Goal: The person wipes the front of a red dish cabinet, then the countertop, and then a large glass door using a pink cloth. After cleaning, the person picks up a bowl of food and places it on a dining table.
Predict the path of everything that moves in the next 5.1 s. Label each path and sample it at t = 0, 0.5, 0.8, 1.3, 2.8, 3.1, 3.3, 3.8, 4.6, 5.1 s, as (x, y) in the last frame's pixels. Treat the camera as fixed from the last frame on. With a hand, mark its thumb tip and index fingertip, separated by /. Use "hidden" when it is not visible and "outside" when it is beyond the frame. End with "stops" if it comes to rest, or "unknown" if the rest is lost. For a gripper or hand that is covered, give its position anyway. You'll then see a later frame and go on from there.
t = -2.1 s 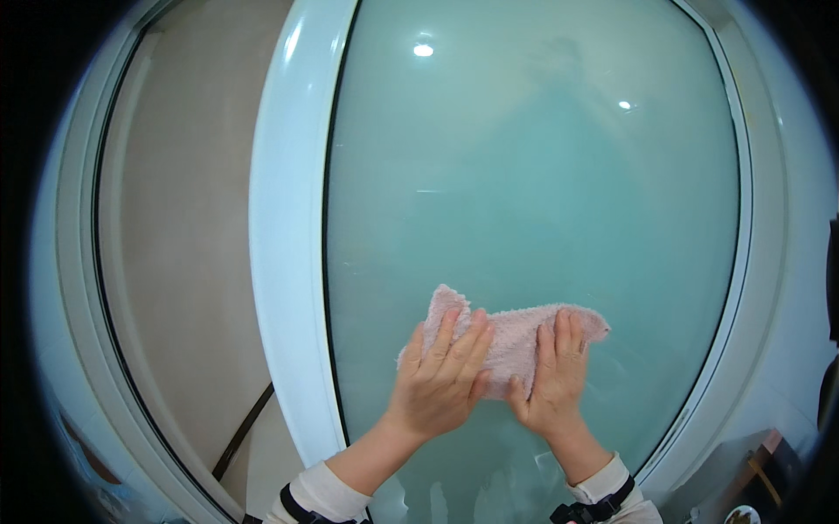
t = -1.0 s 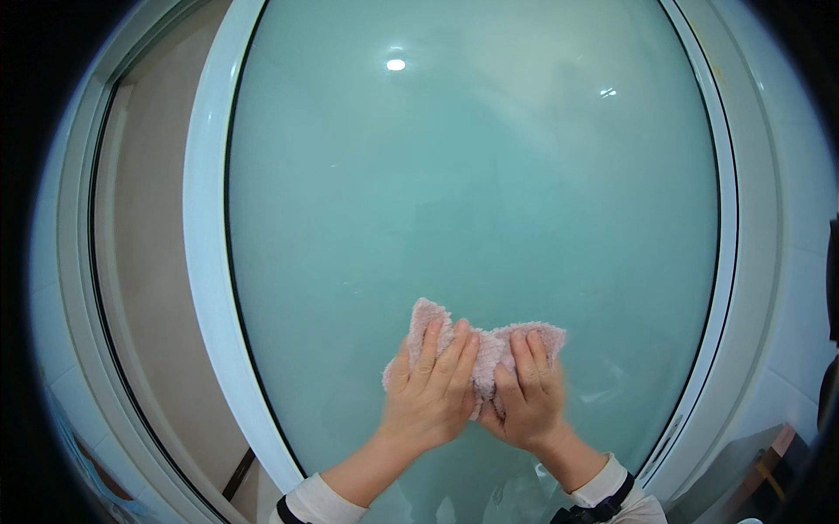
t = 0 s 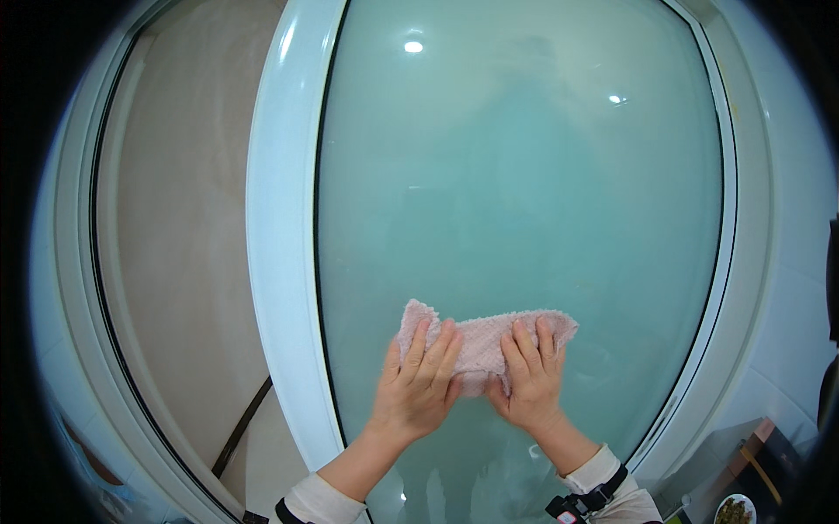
pink cloth: (481, 350) (469, 339) (461, 334) (468, 331) (355, 393) (417, 322) (490, 303) (543, 354) (500, 360) (524, 426)
left hand: (442, 371)/(447, 328) (444, 365)/(446, 325) (440, 353)/(444, 313) (449, 348)/(457, 304) (351, 419)/(336, 383) (401, 359)/(390, 306) (469, 339)/(468, 278) (502, 389)/(525, 351) (486, 392)/(496, 362) (517, 445)/(520, 429)
right hand: (487, 370)/(498, 332) (487, 363)/(494, 329) (485, 351)/(480, 328) (487, 357)/(477, 337) (381, 418)/(363, 395) (444, 348)/(431, 318) (526, 330)/(527, 295) (542, 377)/(563, 345) (512, 371)/(516, 348) (536, 431)/(534, 418)

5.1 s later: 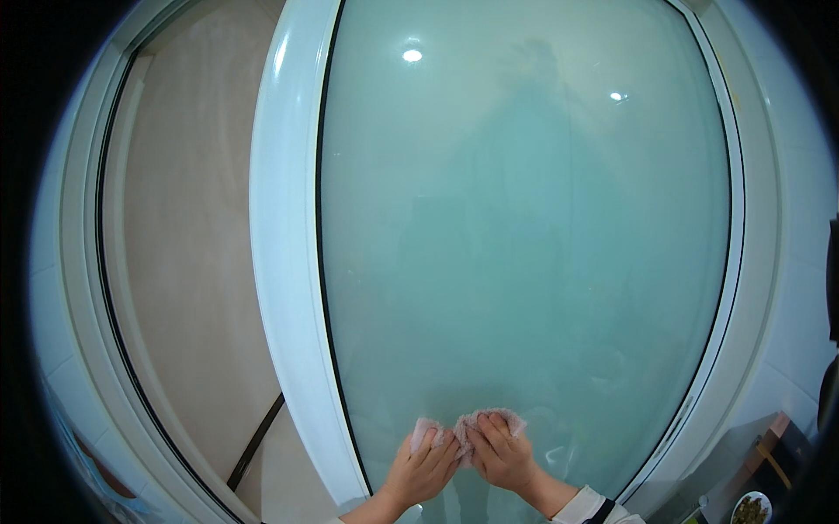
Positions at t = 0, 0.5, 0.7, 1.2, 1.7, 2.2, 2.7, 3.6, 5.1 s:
pink cloth: (464, 436) (503, 373) (589, 349) (658, 348) (646, 339) (631, 338) (600, 374) (647, 358) (588, 408)
left hand: (458, 460)/(460, 440) (492, 399)/(496, 375) (575, 369)/(584, 343) (645, 359)/(658, 341) (636, 355)/(646, 336) (623, 349)/(628, 332) (596, 388)/(599, 377) (642, 369)/(646, 360) (579, 416)/(584, 406)
right hand: (480, 444)/(474, 427) (518, 385)/(512, 366) (597, 355)/(598, 340) (659, 356)/(664, 343) (646, 351)/(656, 336) (632, 348)/(641, 333) (605, 383)/(611, 372) (652, 364)/(653, 360) (591, 414)/(591, 409)

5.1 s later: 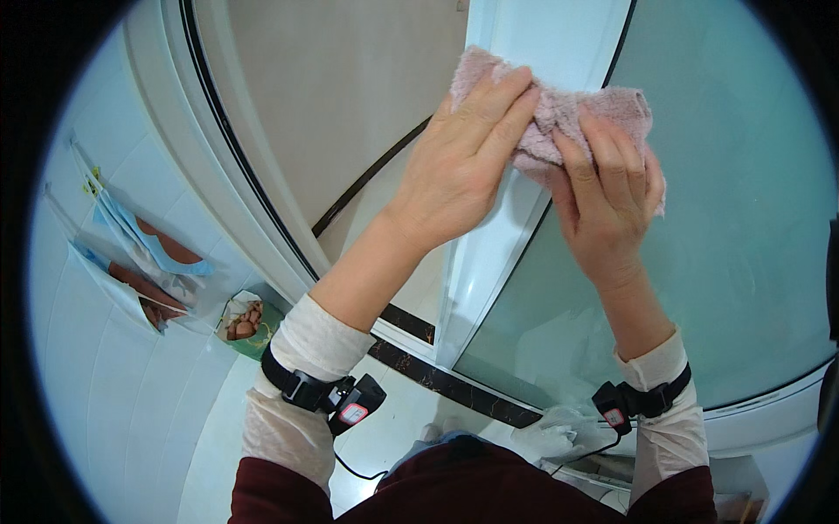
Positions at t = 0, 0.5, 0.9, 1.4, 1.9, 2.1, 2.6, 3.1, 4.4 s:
pink cloth: (553, 124) (546, 136) (620, 59) (664, 124) (682, 91) (675, 112) (696, 107) (732, 57) (693, 143)
left hand: (507, 141)/(529, 97) (489, 134)/(517, 97) (560, 66)/(589, 18) (625, 122)/(644, 73) (644, 74)/(644, 4) (640, 103)/(642, 32) (662, 119)/(673, 59) (708, 60)/(711, 7) (663, 141)/(693, 92)
right hand: (564, 166)/(566, 136) (564, 186)/(562, 161) (618, 110)/(630, 65) (669, 175)/(679, 138) (653, 150)/(679, 116) (649, 170)/(679, 142) (678, 150)/(726, 117) (711, 123)/(743, 73) (651, 187)/(684, 149)

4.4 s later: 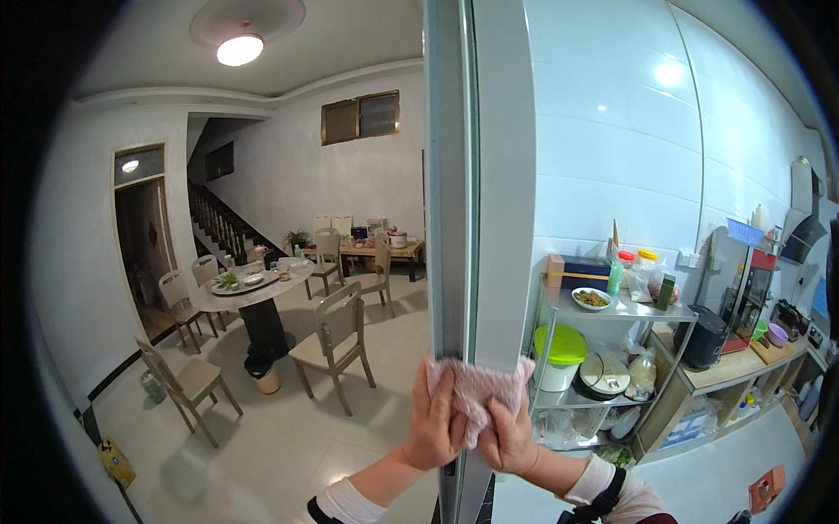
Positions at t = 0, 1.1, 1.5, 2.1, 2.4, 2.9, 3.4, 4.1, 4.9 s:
pink cloth: (476, 390) (486, 387) (486, 378) (502, 353) (493, 418) (514, 335) (497, 410) (487, 411) (477, 327)
left hand: (465, 412)/(447, 369) (471, 405)/(462, 360) (468, 397)/(463, 354) (480, 382)/(472, 331) (480, 439)/(473, 401) (492, 365)/(478, 308) (484, 431)/(475, 389) (476, 428)/(466, 385) (454, 379)/(438, 327)
right hand: (483, 429)/(483, 400) (492, 416)/(488, 386) (486, 404)/(492, 377) (502, 387)/(508, 357) (489, 437)/(493, 419) (514, 382)/(526, 343) (499, 436)/(507, 413) (481, 432)/(490, 406) (470, 374)/(482, 324)

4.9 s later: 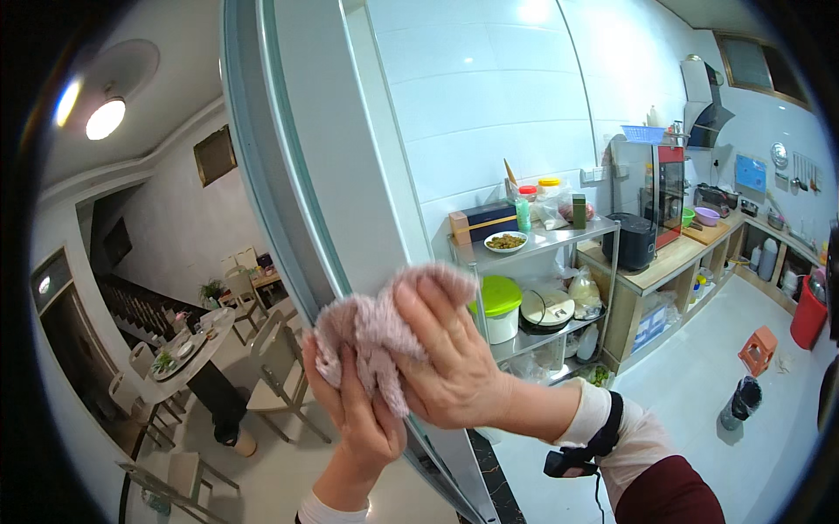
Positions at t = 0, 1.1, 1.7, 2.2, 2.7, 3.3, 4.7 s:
pink cloth: (380, 330) (427, 408) (438, 403) (429, 317) (443, 397) (444, 380) (431, 411)
left hand: (382, 393)/(340, 346) (433, 434)/(411, 401) (436, 432)/(414, 400) (418, 370)/(377, 323) (438, 426)/(408, 397) (433, 418)/(402, 386) (431, 437)/(406, 407)
right hand: (396, 381)/(383, 326) (436, 438)/(421, 417) (443, 431)/(423, 412) (437, 372)/(441, 319) (454, 430)/(454, 396) (447, 419)/(451, 375) (437, 434)/(431, 409)

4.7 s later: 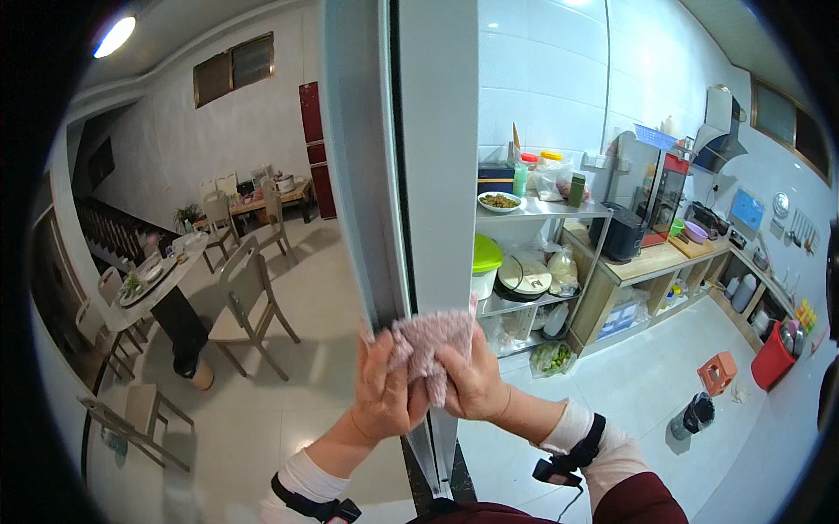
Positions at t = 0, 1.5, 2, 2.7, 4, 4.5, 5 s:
pink cloth: (425, 348) (405, 261) (423, 376) (413, 275) (412, 287) (408, 246) (424, 347)
left hand: (421, 379)/(402, 339) (398, 316)/(356, 257) (419, 401)/(394, 369) (401, 327)/(368, 268) (404, 342)/(380, 287) (392, 317)/(362, 252) (411, 386)/(385, 342)
right hand: (426, 376)/(425, 346) (414, 316)/(413, 261) (425, 406)/(424, 379) (419, 316)/(425, 262) (416, 341)/(426, 287) (410, 311)/(427, 251) (426, 368)/(428, 341)

